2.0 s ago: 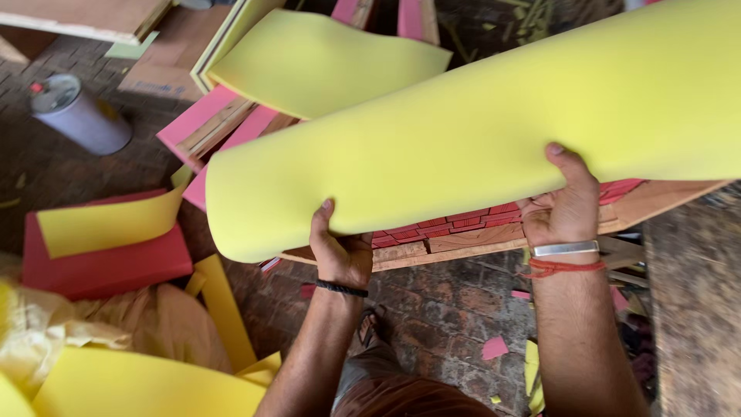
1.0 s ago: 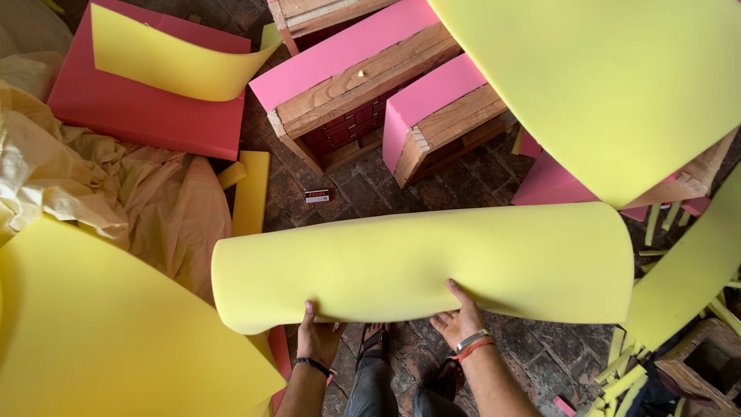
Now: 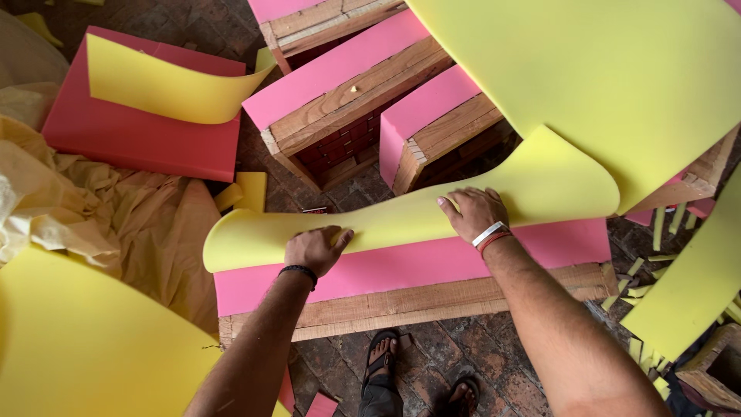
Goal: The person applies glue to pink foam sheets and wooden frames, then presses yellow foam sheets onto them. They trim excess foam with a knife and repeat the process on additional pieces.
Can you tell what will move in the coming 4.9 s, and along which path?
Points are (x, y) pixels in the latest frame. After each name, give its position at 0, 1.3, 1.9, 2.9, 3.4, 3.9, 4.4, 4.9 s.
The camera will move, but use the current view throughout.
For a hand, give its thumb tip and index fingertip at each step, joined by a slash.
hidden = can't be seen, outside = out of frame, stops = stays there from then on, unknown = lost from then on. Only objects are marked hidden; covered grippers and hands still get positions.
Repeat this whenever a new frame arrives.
long yellow foam sheet: (411, 218) (421, 209) (446, 213) (409, 249) stops
large yellow foam sheet: (591, 75) (591, 75) (619, 44) (527, 41) stops
left hand: (352, 233)/(336, 228) (411, 245)/(393, 228) (481, 224)/(459, 218) (444, 254)/(432, 236) outside outside outside outside
right hand: (440, 198)/(450, 196) (641, 223)/(650, 226) (694, 97)/(698, 102) (543, 310)/(541, 309) outside outside outside outside

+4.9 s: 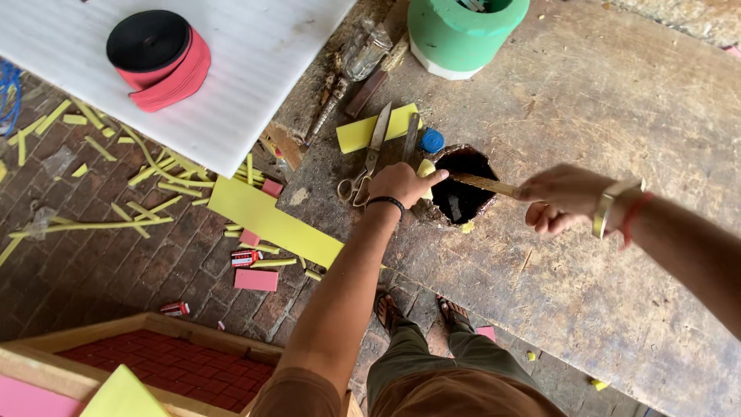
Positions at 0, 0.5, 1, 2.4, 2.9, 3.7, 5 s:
black glue can: (459, 185) (468, 215) (421, 408) outside outside outside outside
wooden-handled glue brush: (484, 184) (480, 186) (416, 294) outside outside outside outside
left hand: (442, 175)/(409, 199) (439, 220)/(435, 233) (389, 374)/(401, 385) outside outside outside outside
right hand: (522, 194)/(521, 203) (534, 186)/(541, 177) (488, 271)/(457, 249) outside outside outside outside

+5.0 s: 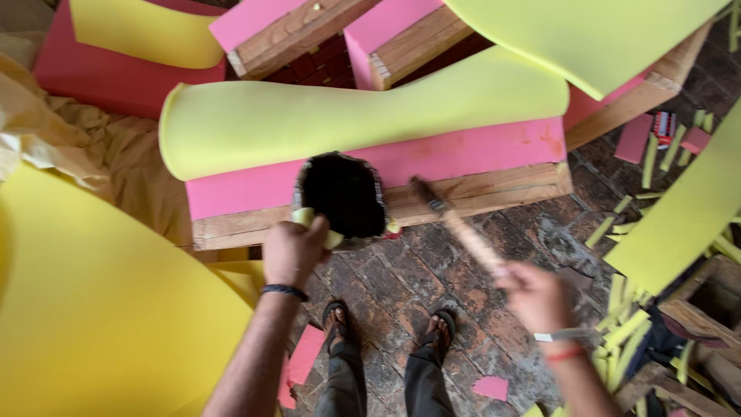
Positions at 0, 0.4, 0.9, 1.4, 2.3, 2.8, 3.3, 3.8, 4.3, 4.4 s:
black glue can: (340, 199) (350, 197) (238, 225) (189, 249) (194, 241) (171, 273) (158, 281) (166, 276) (180, 266) (183, 264)
wooden-handled glue brush: (459, 228) (412, 203) (351, 206) (266, 204) (359, 163) (253, 196) (285, 211) (254, 213) (341, 219) (336, 217)
left hand: (324, 217)/(325, 245) (334, 208)/(327, 234) (215, 248)/(229, 274) (169, 273)/(187, 290) (175, 264)/(191, 290) (150, 302)/(171, 321) (139, 308)/(161, 325) (145, 303)/(167, 322) (160, 291)/(178, 314) (162, 286)/(179, 310)
right hand: (496, 277)/(491, 270) (474, 221)/(480, 222) (391, 248)/(391, 242) (307, 236)/(308, 231) (407, 180)/(405, 172) (307, 208)/(304, 205) (317, 226)/(317, 225) (300, 241)/(302, 243) (373, 247)/(371, 245) (375, 238)/(371, 234)

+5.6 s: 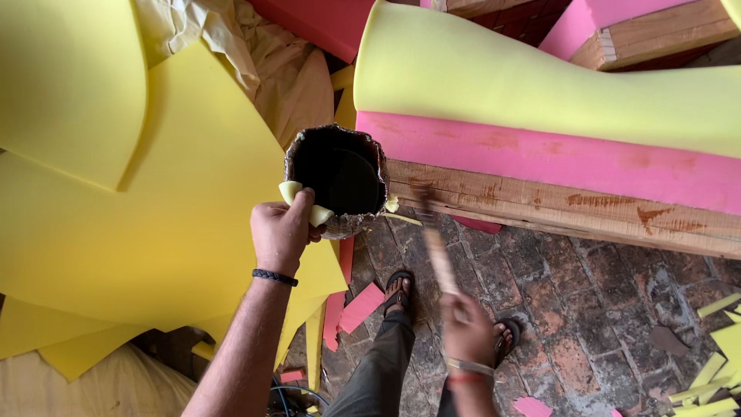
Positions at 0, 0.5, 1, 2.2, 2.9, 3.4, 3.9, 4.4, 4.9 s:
black glue can: (336, 176) (379, 180) (482, 215) (607, 262) (609, 253) (582, 226) (546, 215) (504, 194) (515, 216)
wooden-handled glue brush: (437, 247) (486, 262) (594, 289) outside (683, 266) (676, 276) (653, 250) (674, 249) (623, 273)
left hand: (308, 189)/(315, 217) (351, 195)/(353, 225) (450, 225)/(443, 255) (578, 271)/(567, 295) (580, 259)/(568, 290) (550, 232)/(536, 263) (519, 214)/(496, 240) (477, 203)/(465, 229) (485, 220)/(475, 249)
right hand: (448, 298)/(452, 294) (504, 318)/(508, 314) (583, 343)/(584, 339) outside (692, 326)/(687, 318) (718, 342)/(711, 333) outside (667, 318)/(669, 309) (644, 334)/(648, 332)

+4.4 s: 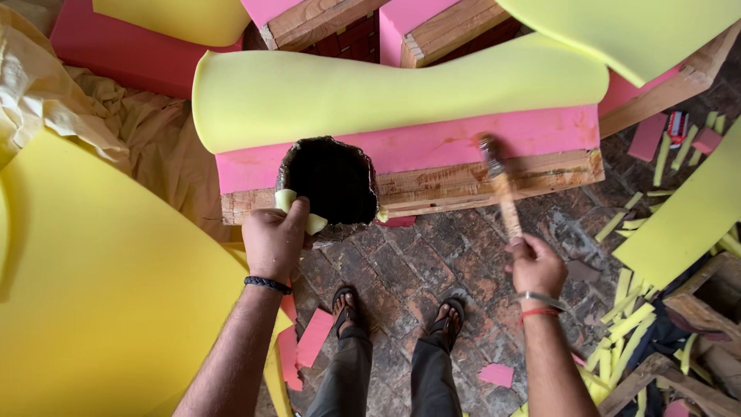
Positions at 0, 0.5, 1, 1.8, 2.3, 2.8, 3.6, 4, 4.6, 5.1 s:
black glue can: (328, 185) (342, 201) (357, 203) (286, 216) (252, 211) (247, 205) (189, 231) (178, 233) (206, 221) (269, 224)
wooden-handled glue brush: (502, 191) (468, 222) (534, 196) (352, 212) (366, 216) (307, 188) (292, 210) (273, 177) (315, 239) (368, 242)
left hand: (304, 199)/(307, 224) (314, 212)/(318, 240) (330, 217)/(334, 243) (260, 237)/(273, 265) (227, 231)/(241, 255) (226, 218)/(232, 244) (165, 251)/(185, 273) (152, 254)/(175, 276) (180, 242)/(197, 266) (242, 245)/(254, 272)
right hand: (514, 248)/(516, 241) (496, 268)/(499, 265) (564, 249)/(568, 249) (381, 237)/(383, 236) (410, 251)/(405, 250) (350, 180)/(361, 186) (335, 224)/(336, 221) (320, 203)/(315, 198) (346, 262)/(346, 255) (404, 290)/(401, 276)

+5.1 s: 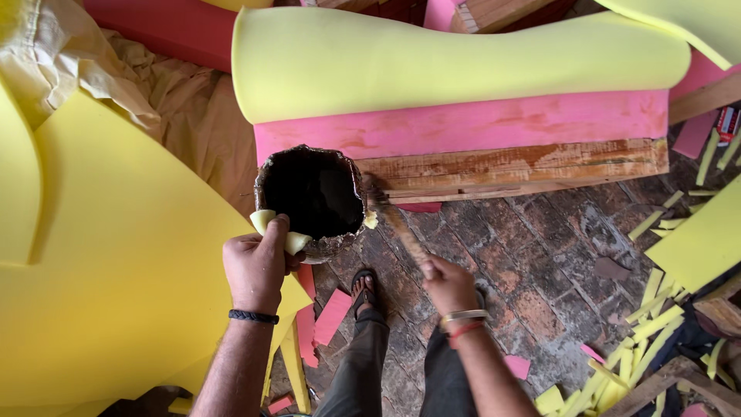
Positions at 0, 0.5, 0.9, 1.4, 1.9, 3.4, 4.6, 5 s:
black glue can: (310, 199) (383, 205) (443, 203) (455, 195) (388, 196) (273, 212) outside outside
wooden-handled glue brush: (399, 226) (583, 216) (630, 211) (628, 163) (534, 175) (377, 236) outside outside
left hand: (282, 219)/(292, 249) (354, 218)/(356, 253) (416, 218)/(414, 254) (431, 209)/(431, 243) (363, 217)/(371, 247) (244, 231)/(257, 261) outside outside
right hand: (435, 277)/(433, 262) (559, 266)/(556, 259) (634, 262)/(630, 253) (618, 211)/(614, 204) (534, 221)/(525, 219) (402, 279)/(398, 270) outside outside

